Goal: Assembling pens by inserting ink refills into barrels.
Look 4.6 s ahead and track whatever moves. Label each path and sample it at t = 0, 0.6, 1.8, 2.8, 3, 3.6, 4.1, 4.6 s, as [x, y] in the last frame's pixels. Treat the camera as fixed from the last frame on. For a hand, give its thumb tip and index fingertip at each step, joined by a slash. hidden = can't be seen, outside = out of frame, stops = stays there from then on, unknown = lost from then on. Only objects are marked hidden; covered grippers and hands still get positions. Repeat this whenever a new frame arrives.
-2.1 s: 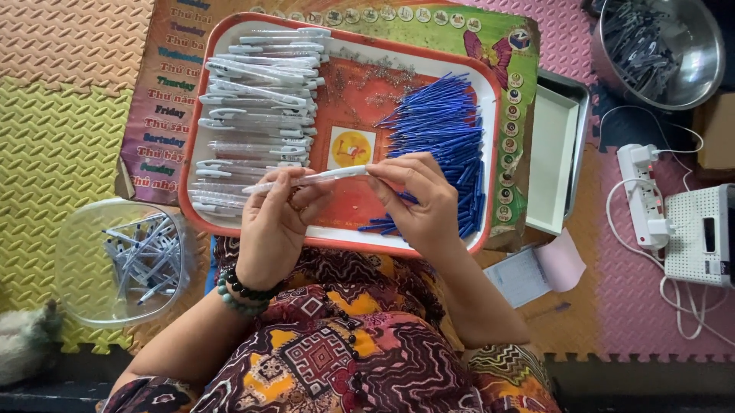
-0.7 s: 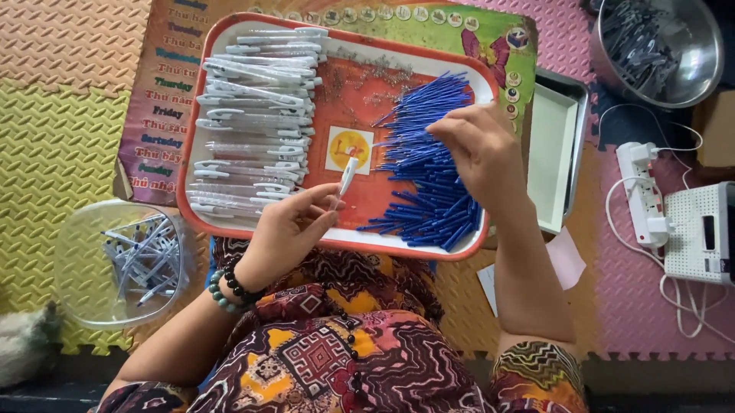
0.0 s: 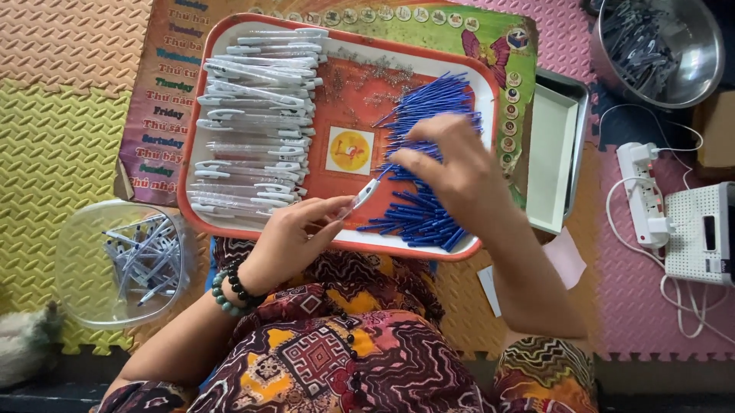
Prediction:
white and clear pen barrel: [355, 203] [352, 196] [357, 216] [358, 217] [356, 221] [355, 223] [354, 227] [182, 222]
thin blue ink refill: [384, 173] [347, 205] hidden hidden hidden hidden hidden hidden
blue pen plunger: hidden [403, 187] [388, 186] [379, 177] [377, 181] hidden hidden hidden
left hand: [339, 221]/[353, 195] [334, 225]/[344, 192] [343, 234]/[358, 206] [347, 242]/[361, 214] [347, 243]/[360, 213] [348, 244]/[358, 213] [348, 247]/[360, 216] [204, 229]/[202, 205]
right hand: [411, 149]/[394, 157] [407, 190]/[403, 185] [385, 184]/[380, 179] [388, 169]/[375, 166] [382, 173]/[375, 176] [374, 178]/[384, 190] [371, 171]/[376, 190] [390, 116]/[391, 119]

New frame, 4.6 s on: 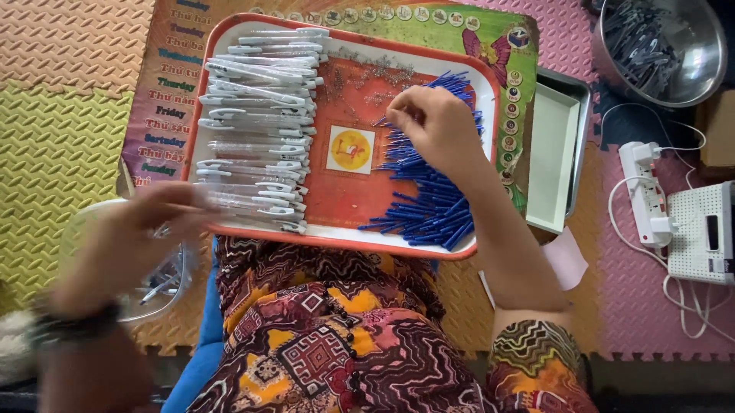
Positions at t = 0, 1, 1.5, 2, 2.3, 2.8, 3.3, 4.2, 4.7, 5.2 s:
white and clear pen barrel: hidden hidden [305, 178] [345, 205] [345, 210] [342, 199] [346, 199] [350, 216] [342, 205] [344, 204]
thin blue ink refill: hidden hidden hidden hidden hidden [433, 130] [398, 149] [378, 186] hidden hidden
left hand: [205, 227]/[204, 203] [251, 159]/[264, 147] [304, 185]/[314, 172] [337, 210]/[346, 198] [337, 214]/[346, 201] [336, 212]/[348, 193] [341, 213]/[349, 189] [347, 226]/[357, 199] [341, 221]/[349, 186] [337, 223]/[345, 189]
right hand: [390, 114]/[392, 117] [381, 122]/[367, 112] [377, 160]/[385, 145] [364, 177]/[373, 169] [369, 186]/[372, 180] [447, 132]/[446, 127] [420, 140]/[415, 141] [396, 172]/[377, 167] [406, 193]/[413, 190] [399, 192]/[400, 188]

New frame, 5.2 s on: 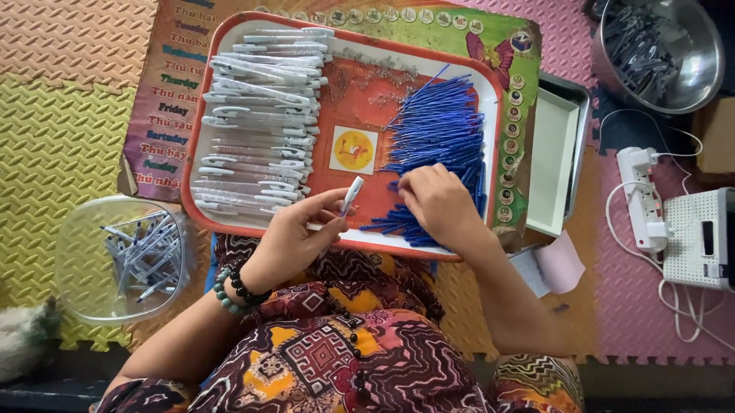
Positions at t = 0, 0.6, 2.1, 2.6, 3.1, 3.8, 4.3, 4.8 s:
white and clear pen barrel: [347, 203] [353, 212] [349, 218] [349, 221] [203, 251] hidden hidden hidden
blue pen plunger: [396, 187] [379, 183] hidden hidden hidden hidden hidden hidden
left hand: [340, 221]/[348, 188] [348, 229]/[360, 195] [347, 230]/[354, 195] [344, 233]/[353, 199] [218, 260]/[234, 244] [123, 156]/[132, 151] [265, 177]/[270, 173] [256, 163]/[244, 148]
right hand: [401, 192]/[402, 188] [391, 176]/[386, 174] [370, 181]/[372, 180] [367, 183]/[368, 181] [392, 150]/[384, 137] [367, 121]/[367, 110] [379, 131]/[380, 126] [390, 188]/[402, 184]

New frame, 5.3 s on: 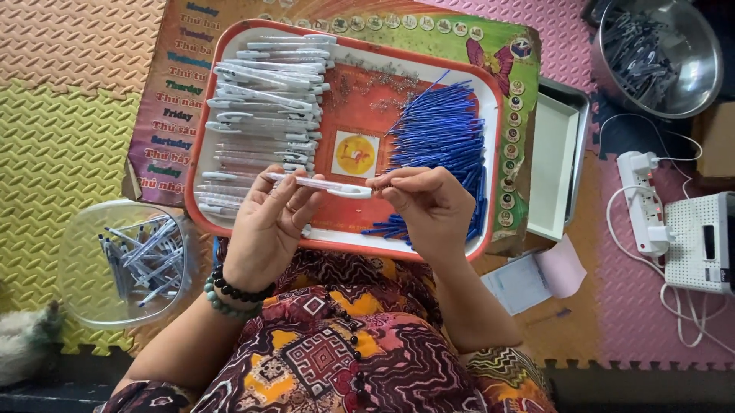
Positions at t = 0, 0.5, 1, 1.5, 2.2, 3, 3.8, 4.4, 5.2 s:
white and clear pen barrel: [318, 185] [326, 186] [366, 194] [355, 180] [353, 184] [364, 208] [356, 201] [359, 207] [363, 210]
thin blue ink refill: hidden hidden hidden [424, 151] [408, 144] [376, 196] [350, 211] hidden hidden
left hand: [287, 180]/[282, 171] [296, 181]/[291, 175] [336, 207]/[326, 205] [349, 216]/[356, 185] [341, 220]/[347, 186] [346, 232]/[362, 201] [341, 230]/[353, 196] [342, 236]/[357, 203] [345, 246]/[357, 210]
right hand: [386, 190]/[395, 187] [387, 191]/[397, 189] [409, 178]/[421, 167] [439, 143]/[440, 148] [434, 145]/[428, 141] [391, 177]/[375, 172] [394, 169]/[388, 167] [394, 155]/[382, 139] [391, 166]/[383, 167]

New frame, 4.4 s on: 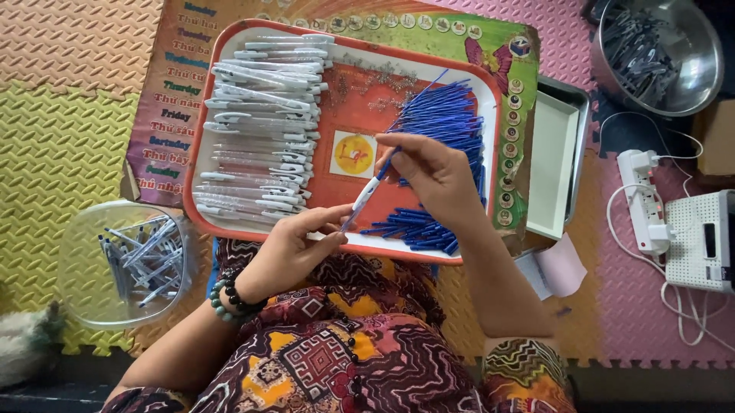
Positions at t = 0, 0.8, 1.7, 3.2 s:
blue pen plunger: [387, 164] [380, 173] [378, 176] hidden
left hand: [341, 237]/[355, 203] [344, 247]/[355, 211] [343, 254]/[354, 215] [257, 195]/[258, 181]
right hand: [392, 156]/[380, 139] [389, 166]/[380, 167] [382, 174]/[375, 171] [389, 166]/[385, 154]

